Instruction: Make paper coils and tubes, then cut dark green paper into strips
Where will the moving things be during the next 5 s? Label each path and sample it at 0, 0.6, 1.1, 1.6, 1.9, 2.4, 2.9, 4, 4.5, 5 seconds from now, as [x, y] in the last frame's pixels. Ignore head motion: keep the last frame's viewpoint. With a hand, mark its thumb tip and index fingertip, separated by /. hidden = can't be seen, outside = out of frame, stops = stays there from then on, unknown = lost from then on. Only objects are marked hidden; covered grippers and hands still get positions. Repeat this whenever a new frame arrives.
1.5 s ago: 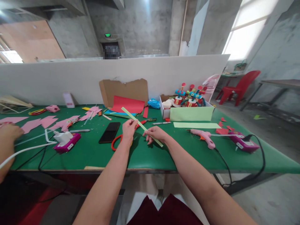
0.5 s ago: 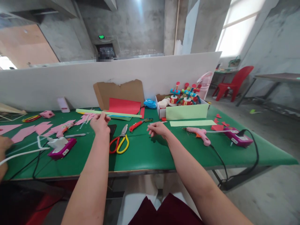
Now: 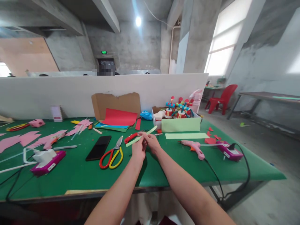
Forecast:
narrow light green paper strips: [142, 136] [128, 138] [145, 136] [145, 137] [147, 135] [149, 134] [149, 136] [148, 133] [157, 124] [169, 127]
left hand: [144, 134]/[142, 136] [126, 138]/[123, 139] [139, 135]/[137, 138] [143, 135]/[140, 138] [136, 134]/[133, 137] [125, 135]/[124, 140] [134, 148]/[132, 154] [139, 132]/[138, 134] [143, 128]/[142, 131] [156, 133]/[156, 135]
right hand: [141, 131]/[138, 133] [154, 124]/[151, 127] [142, 132]/[138, 134] [142, 133]/[137, 136] [145, 131]/[139, 135] [147, 130]/[141, 134] [141, 135]/[140, 142] [130, 150]/[123, 145] [128, 160]/[119, 158] [130, 156]/[122, 154]

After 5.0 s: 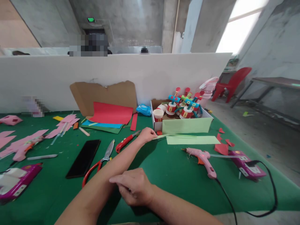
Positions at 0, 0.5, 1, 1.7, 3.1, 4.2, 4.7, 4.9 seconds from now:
narrow light green paper strips: [172, 134] [184, 135] stops
dark green paper sheet: [104, 129] [104, 129] [104, 129] [104, 129] [108, 128] [108, 124] [109, 119] [110, 116]
left hand: [156, 136]/[156, 139] [168, 134]/[167, 136] [127, 124]/[126, 129] [113, 123]/[115, 125] [111, 127]/[114, 128] [110, 123]/[111, 123] [110, 118]/[109, 118] [110, 113]/[109, 114]
right hand: [119, 184]/[108, 181] [124, 178]/[113, 174] [116, 170]/[117, 177] [135, 145]/[134, 152] [130, 152]/[132, 160] stops

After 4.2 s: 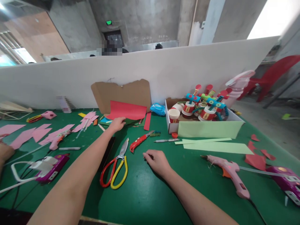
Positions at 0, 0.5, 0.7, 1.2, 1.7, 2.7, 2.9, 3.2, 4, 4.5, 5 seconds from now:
dark green paper sheet: [123, 123] [124, 118] [125, 115] [125, 110] [130, 126] [148, 180] [149, 180] [150, 181] [150, 181] [150, 181] [158, 189]
red and yellow scissors: [118, 164] [118, 164] [118, 164] [118, 164] [118, 164] [118, 164] [118, 164] [118, 164] [118, 164] [113, 165] [123, 153]
red utility knife: [139, 142] [139, 142] [139, 142] [139, 142] [139, 142] [139, 142] [139, 142] [144, 135] [141, 132] stops
silver pen: [166, 141] [166, 141] [166, 141] [166, 141] [166, 141] [166, 141] [166, 141] [166, 141] [167, 135] [162, 133] [162, 133]
blue and yellow paper coil: [155, 134] [155, 134] [155, 134] [155, 134] [155, 134] [155, 134] [155, 134] [155, 134] [155, 126] stops
left hand: [124, 122]/[126, 122] [124, 117]/[124, 117] [125, 112]/[124, 113] [122, 102]/[120, 102] unknown
right hand: [144, 154]/[146, 162] [144, 154]/[146, 162] [143, 155]/[146, 162] [143, 155]/[146, 163] [144, 153]/[145, 160] [156, 198]/[152, 179] [147, 210]/[144, 178] [148, 213]/[144, 179] [148, 212]/[144, 180] [148, 208]/[144, 179] [161, 219]/[153, 187]

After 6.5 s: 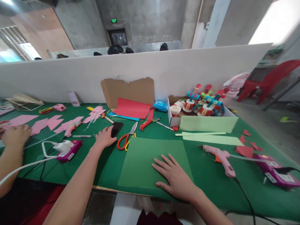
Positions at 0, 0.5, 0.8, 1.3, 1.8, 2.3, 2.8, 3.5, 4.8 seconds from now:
dark green paper sheet: [155, 163] [155, 168] [152, 166] [152, 165] [153, 171] [154, 165] [154, 162] stops
red and yellow scissors: [128, 137] [130, 133] [130, 131] [128, 132] stops
left hand: [115, 136]/[114, 126] [129, 139]/[138, 132] [132, 137]/[140, 131] [149, 200]/[153, 165] [148, 202]/[156, 173] [126, 175]/[133, 175] [127, 157]/[125, 165] [126, 157]/[123, 161] [126, 158]/[123, 161]

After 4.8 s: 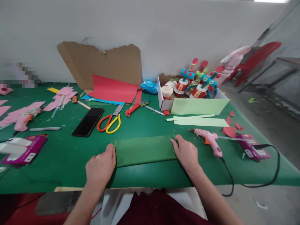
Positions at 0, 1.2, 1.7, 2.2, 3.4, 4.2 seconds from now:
left hand: [112, 150]/[110, 153] [112, 151]/[110, 155] [113, 151]/[110, 155] [113, 150]/[109, 146] [127, 155]/[140, 151] [171, 183]/[162, 151]
right hand: [172, 140]/[176, 143] [174, 140]/[176, 144] [175, 141]/[176, 141] [175, 141]/[176, 140] [136, 192]/[138, 155] [154, 175]/[152, 151]

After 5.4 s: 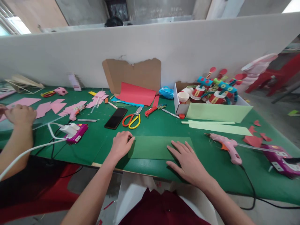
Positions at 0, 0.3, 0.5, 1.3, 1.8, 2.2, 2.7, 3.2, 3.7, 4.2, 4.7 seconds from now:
dark green paper sheet: [158, 148] [160, 147] [160, 147] [161, 155] [158, 154] [160, 150] [162, 139] stops
left hand: [132, 136]/[131, 138] [135, 138]/[135, 140] [135, 141]/[137, 143] [129, 156]/[132, 157] [127, 158]/[132, 159] [132, 152]/[139, 153] [135, 139]/[130, 147] [136, 138]/[132, 143] stops
right hand: [167, 162]/[166, 147] [162, 159]/[163, 136] [164, 158]/[165, 134] [198, 168]/[187, 158] [194, 168]/[186, 162] [193, 159]/[182, 152] [188, 144]/[196, 154] [188, 145]/[193, 150] [188, 144]/[192, 150] stops

